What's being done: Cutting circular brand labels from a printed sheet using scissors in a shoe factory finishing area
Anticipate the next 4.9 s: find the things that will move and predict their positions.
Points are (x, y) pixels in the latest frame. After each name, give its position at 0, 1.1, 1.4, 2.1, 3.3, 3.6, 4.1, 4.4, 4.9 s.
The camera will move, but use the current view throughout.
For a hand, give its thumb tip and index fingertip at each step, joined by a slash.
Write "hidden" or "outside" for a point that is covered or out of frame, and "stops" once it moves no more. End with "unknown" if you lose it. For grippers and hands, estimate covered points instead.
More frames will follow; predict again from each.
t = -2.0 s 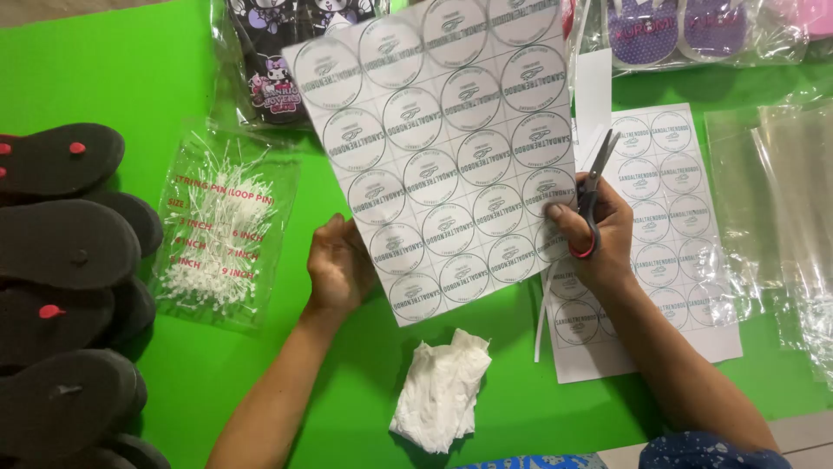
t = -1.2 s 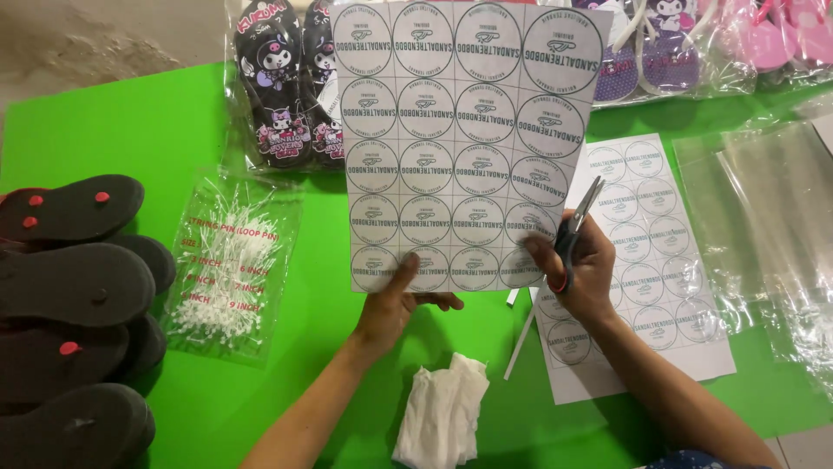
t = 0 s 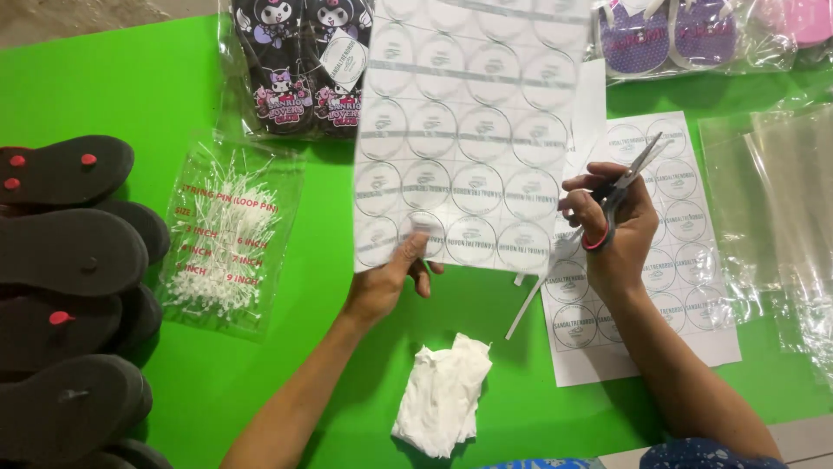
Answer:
printed sheet of round labels: (469, 130) (390, 116) (389, 124) (360, 122) (364, 121) (366, 121) (399, 125) stops
scissors with black and red handles: (620, 190) (514, 252) (510, 255) (554, 241) (539, 240) (502, 263) (507, 259) stops
left hand: (422, 236)/(433, 253) (417, 220)/(437, 233) (415, 230)/(437, 245) (402, 225)/(431, 239) (399, 223)/(426, 235) (401, 221)/(428, 234) (417, 227)/(442, 240) (416, 232)/(438, 245) (419, 229)/(444, 242)
right hand: (569, 193)/(591, 171) (477, 282)/(484, 245) (475, 287)/(478, 250) (501, 276)/(515, 191) (503, 270)/(512, 216) (474, 300)/(473, 250) (476, 289)/(477, 244) stops

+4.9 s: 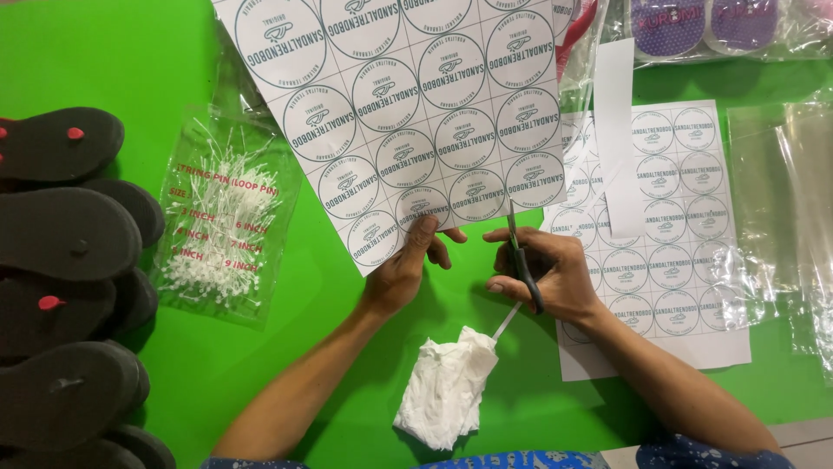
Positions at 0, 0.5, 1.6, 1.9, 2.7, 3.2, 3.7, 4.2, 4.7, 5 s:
printed sheet of round labels: (410, 104) (407, 111) (409, 112) (412, 119) (422, 116) (420, 116) (428, 118) (430, 118) (431, 116) (443, 122)
left hand: (428, 220)/(453, 234) (429, 222)/(452, 233) (434, 219)/(454, 233) (437, 221)/(448, 244) (438, 222)/(443, 250) stops

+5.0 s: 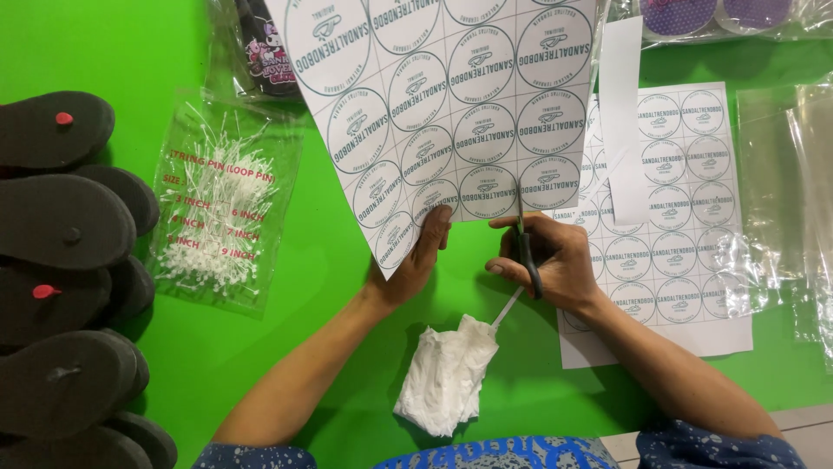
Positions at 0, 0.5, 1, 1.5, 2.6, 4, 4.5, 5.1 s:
printed sheet of round labels: (442, 104) (446, 104) (452, 109) (442, 106) (433, 114) (447, 118) (449, 119) (463, 122)
left hand: (441, 207)/(442, 240) (445, 207)/(444, 238) (448, 210)/(448, 239) (455, 216)/(453, 236) (454, 224)/(468, 232) (466, 228)/(470, 238) (469, 228)/(473, 243) (478, 226)/(478, 247)
right hand: (489, 264)/(495, 226) (490, 260)/(497, 226) (490, 262)/(504, 240) (489, 254)/(503, 234) (487, 264)/(506, 244) (490, 256)/(510, 236) stops

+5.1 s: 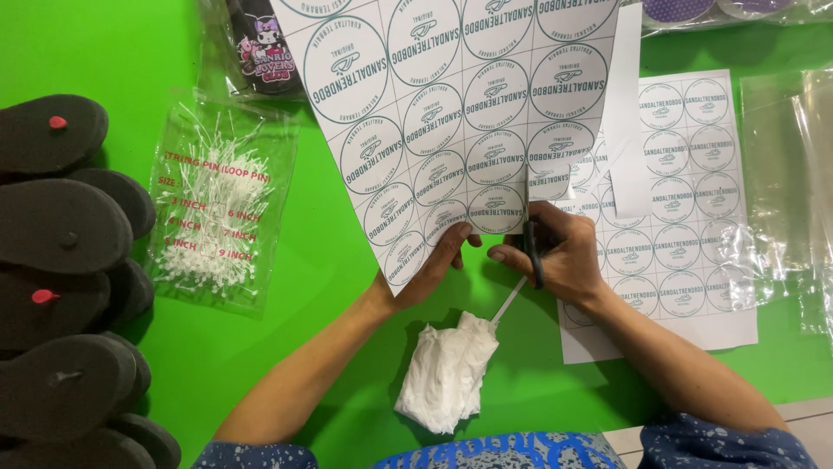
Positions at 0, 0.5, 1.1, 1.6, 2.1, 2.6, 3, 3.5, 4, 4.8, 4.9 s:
printed sheet of round labels: (459, 117) (456, 115) (463, 117) (471, 120) (471, 120) (480, 122) (481, 123) (489, 127) (489, 126) (499, 129) (499, 129)
scissors with black and red handles: (530, 225) (530, 224) (533, 223) (536, 222) (536, 221) (540, 219) (542, 220) (546, 217) (549, 216) stops
left hand: (476, 223)/(477, 244) (478, 222)/(474, 256) (481, 228)/(482, 255) (482, 229)/(475, 261) (488, 228)/(477, 266) (491, 236)/(477, 269) (493, 236)/(480, 265) (489, 240)/(481, 260) (488, 243)/(485, 259) stops
right hand: (493, 250)/(511, 226) (497, 248)/(511, 226) (496, 248)/(513, 222) (500, 247)/(518, 223) (505, 243)/(520, 226) (507, 243)/(523, 221) (509, 241)/(525, 223) (511, 239)/(531, 219) (513, 238)/(530, 219) (517, 237)/(534, 216) (521, 237)/(537, 216)

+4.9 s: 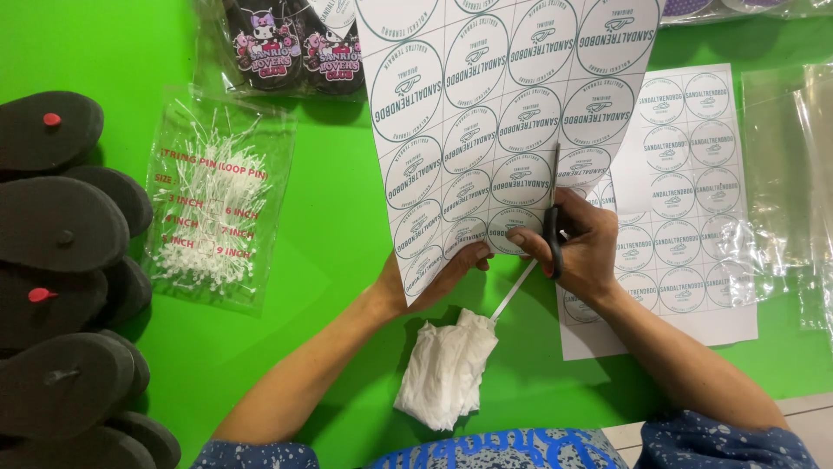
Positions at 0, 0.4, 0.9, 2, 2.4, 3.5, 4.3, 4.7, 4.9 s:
printed sheet of round labels: (498, 125) (510, 131) (510, 131) (494, 130) (495, 130) (500, 132) (508, 132) stops
scissors with black and red handles: (553, 211) (559, 213) (563, 211) (551, 207) (553, 207) (559, 209) (564, 205) stops
left hand: (491, 243)/(486, 256) (501, 247)/(486, 246) (496, 245)/(493, 234) (421, 185)/(412, 220) (423, 185)/(412, 220) (431, 195)/(416, 229) stops
right hand: (520, 234)/(537, 213) (520, 237)/(544, 218) (525, 230)/(548, 214) (515, 230)/(539, 215) (517, 230)/(541, 214) (528, 228)/(548, 209) (528, 226)/(553, 211) stops

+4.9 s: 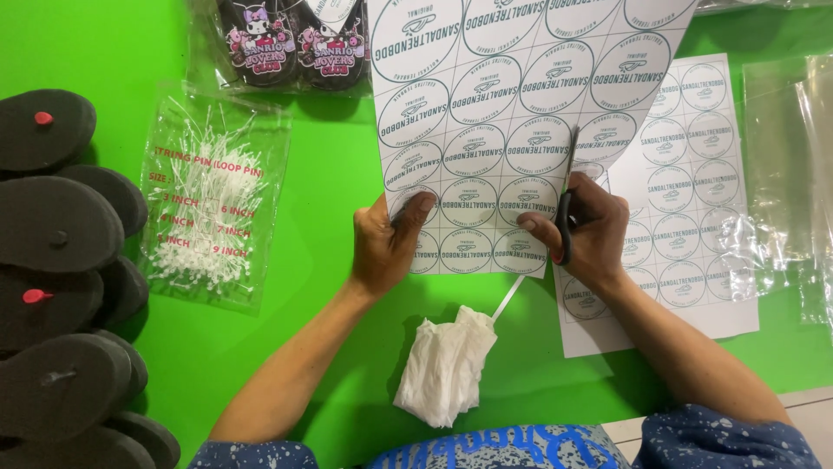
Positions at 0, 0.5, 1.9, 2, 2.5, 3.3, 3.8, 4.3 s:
printed sheet of round labels: (509, 128) (480, 131) (481, 139) (485, 141) (484, 144) (491, 156) stops
scissors with black and red handles: (566, 197) (544, 212) (544, 206) stops
left hand: (428, 196)/(413, 228) (401, 186)/(404, 181) (404, 184)/(399, 223) (410, 179)/(403, 221) (407, 186)/(399, 224) (415, 182)/(408, 223) stops
right hand: (530, 219)/(556, 206) (504, 233)/(534, 210) (508, 232)/(533, 212) (510, 234)/(534, 212) (509, 228)/(535, 211) stops

